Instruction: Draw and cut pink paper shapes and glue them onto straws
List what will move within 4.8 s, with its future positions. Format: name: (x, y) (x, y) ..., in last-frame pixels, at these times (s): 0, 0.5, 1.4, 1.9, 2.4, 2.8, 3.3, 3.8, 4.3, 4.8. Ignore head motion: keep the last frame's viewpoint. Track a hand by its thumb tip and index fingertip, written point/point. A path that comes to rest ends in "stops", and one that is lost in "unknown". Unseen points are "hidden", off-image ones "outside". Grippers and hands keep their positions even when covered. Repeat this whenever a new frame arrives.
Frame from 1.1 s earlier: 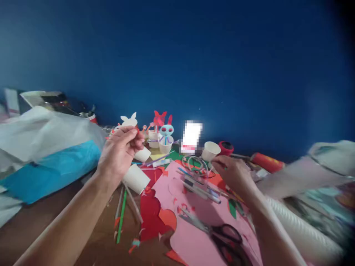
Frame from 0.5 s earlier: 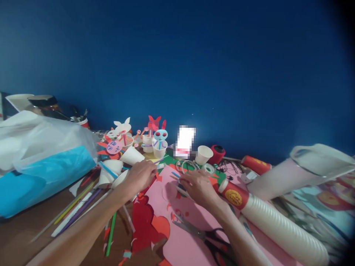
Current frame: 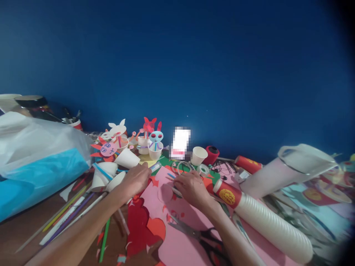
white glue stick: (154, 168) (166, 164) (174, 165) (167, 167) (167, 174) (169, 172) (168, 172) (171, 171) (202, 161) (187, 178)
left hand: (146, 175)/(147, 181) (155, 171)/(155, 176) (169, 174)/(168, 177) (164, 165)/(160, 165) (170, 178)/(169, 180) (170, 176)/(169, 180) (170, 175)/(169, 178) (170, 175)/(170, 180) (171, 174)/(172, 178) (172, 173)/(173, 176)
right hand: (177, 181)/(176, 186) (181, 172)/(179, 165) (192, 171)/(190, 166) (174, 183)/(175, 179) (178, 177)/(170, 195) (177, 178)/(173, 192) (180, 173)/(174, 195) (182, 172)/(173, 197) (207, 164)/(204, 160) (189, 184)/(188, 173)

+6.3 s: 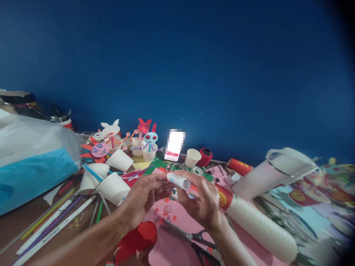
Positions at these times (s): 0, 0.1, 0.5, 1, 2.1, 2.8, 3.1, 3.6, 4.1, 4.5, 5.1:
white glue stick: (179, 181) (179, 181) (181, 179) (178, 182) (184, 174) (185, 162) (166, 170) (168, 169) (163, 168) (168, 164) (154, 175)
small red paper circle: (163, 172) (163, 172) (165, 172) (163, 172) (165, 175) (157, 169) (165, 176) (139, 152) (164, 179) (161, 172) (151, 160)
left hand: (165, 182)/(171, 179) (164, 182)/(171, 178) (166, 182)/(171, 175) (167, 182)/(170, 177) (166, 177)/(172, 178) (156, 168)/(156, 169) (165, 177)/(164, 181) (138, 152)/(139, 153) (163, 179)/(164, 183) (161, 173)/(162, 175) (151, 160)/(153, 162)
right hand: (180, 187)/(179, 176) (181, 187)/(179, 176) (182, 184)/(181, 174) (180, 187)/(177, 177) (187, 179)/(189, 169) (190, 167)/(190, 167) (168, 178)/(170, 177) (171, 176)/(169, 177) (166, 180)/(165, 182) (166, 178)/(164, 176) (155, 175)/(157, 177)

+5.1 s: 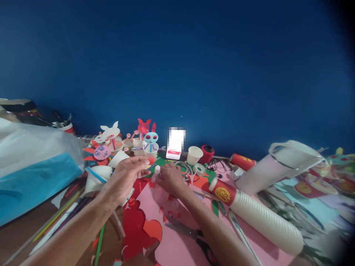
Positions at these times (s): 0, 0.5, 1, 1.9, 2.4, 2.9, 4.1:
small red paper circle: (151, 160) (162, 172) (170, 187) hidden hidden hidden (171, 182)
round pink paper cutout: hidden hidden hidden (162, 188) (162, 188) (164, 190) (173, 191)
left hand: (151, 161)/(154, 162) (161, 172)/(163, 174) (172, 188)/(174, 193) (155, 186)/(152, 195) (156, 197)/(157, 201) unknown
right hand: (157, 175)/(159, 176) (179, 172)/(173, 171) (177, 190)/(172, 190) (173, 193)/(171, 195) (172, 194)/(170, 195) (172, 194)/(169, 196) (176, 181)/(176, 186)

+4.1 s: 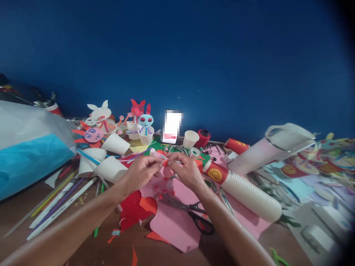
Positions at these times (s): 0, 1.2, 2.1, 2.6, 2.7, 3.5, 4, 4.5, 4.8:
small red paper circle: (165, 163) (164, 165) (164, 165) (164, 165) (164, 163) (158, 155) (157, 158) stops
round pink paper cutout: (168, 171) (166, 173) (167, 172) (166, 172) (167, 171) (161, 161) (160, 164) stops
left hand: (164, 164)/(164, 171) (165, 167)/(165, 171) (165, 166)/(163, 170) (165, 165)/(163, 170) (165, 164)/(163, 168) (156, 154)/(158, 156) (160, 157)/(158, 162) (159, 157)/(154, 163) (159, 157)/(152, 165)
right hand: (170, 162)/(170, 166) (169, 165)/(167, 167) (168, 163)/(171, 169) (168, 162)/(169, 169) (168, 160)/(168, 167) (167, 160)/(169, 165) (166, 160)/(167, 167) (174, 188)/(168, 177) (176, 186)/(170, 184)

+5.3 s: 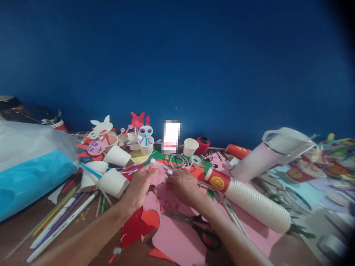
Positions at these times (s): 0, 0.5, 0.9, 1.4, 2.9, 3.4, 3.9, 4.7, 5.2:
white glue stick: (153, 163) (153, 163) (153, 163) (153, 163) (153, 163) (153, 163) (153, 163) (152, 166) (167, 160)
small red paper circle: (157, 170) (157, 171) (161, 173) (162, 174) (160, 189) stops
round pink paper cutout: (158, 176) (161, 174) (165, 177) (166, 179) (159, 195) stops
small red paper circle: hidden hidden (177, 171) (178, 167) (170, 172) (166, 177) (163, 173) (139, 150) (148, 157)
left hand: (161, 170)/(159, 172) (166, 176)/(166, 171) (169, 181)/(170, 176) (167, 174)/(165, 180) (164, 173)/(168, 172) (167, 175)/(169, 176) (163, 171)/(163, 174) (140, 150)/(140, 150) (148, 159)/(148, 157)
right hand: (171, 184)/(170, 187) (172, 186)/(169, 187) (182, 173)/(181, 175) (181, 169)/(181, 171) (174, 172)/(175, 173) (171, 178)/(168, 179) (180, 202)/(176, 191) (157, 171)/(159, 162) (169, 165)/(167, 161)

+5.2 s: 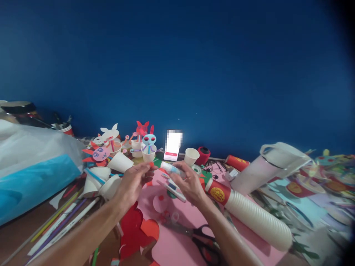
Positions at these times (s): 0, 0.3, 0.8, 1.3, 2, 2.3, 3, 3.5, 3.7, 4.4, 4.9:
white glue stick: (171, 168) (176, 175) (171, 178) (172, 179) (172, 181) (173, 180) (173, 181) (174, 181) (175, 179) (177, 178) (175, 181)
small red paper circle: (152, 165) (157, 170) (159, 171) (161, 171) (162, 171) (163, 172) (163, 172) (165, 169) stops
left hand: (152, 167)/(152, 164) (157, 170)/(158, 169) (159, 175)/(164, 170) (164, 181)/(169, 171) (165, 180)/(170, 171) (164, 182)/(169, 171) (164, 183)/(169, 172) (164, 187)/(170, 169) (163, 187)/(169, 168) (165, 188)/(171, 170) (166, 186)/(172, 169)
right hand: (171, 173)/(170, 169) (176, 177)/(174, 171) (171, 180)/(170, 175) (171, 183)/(171, 177) (171, 183)/(171, 178) (173, 182)/(172, 176) stops

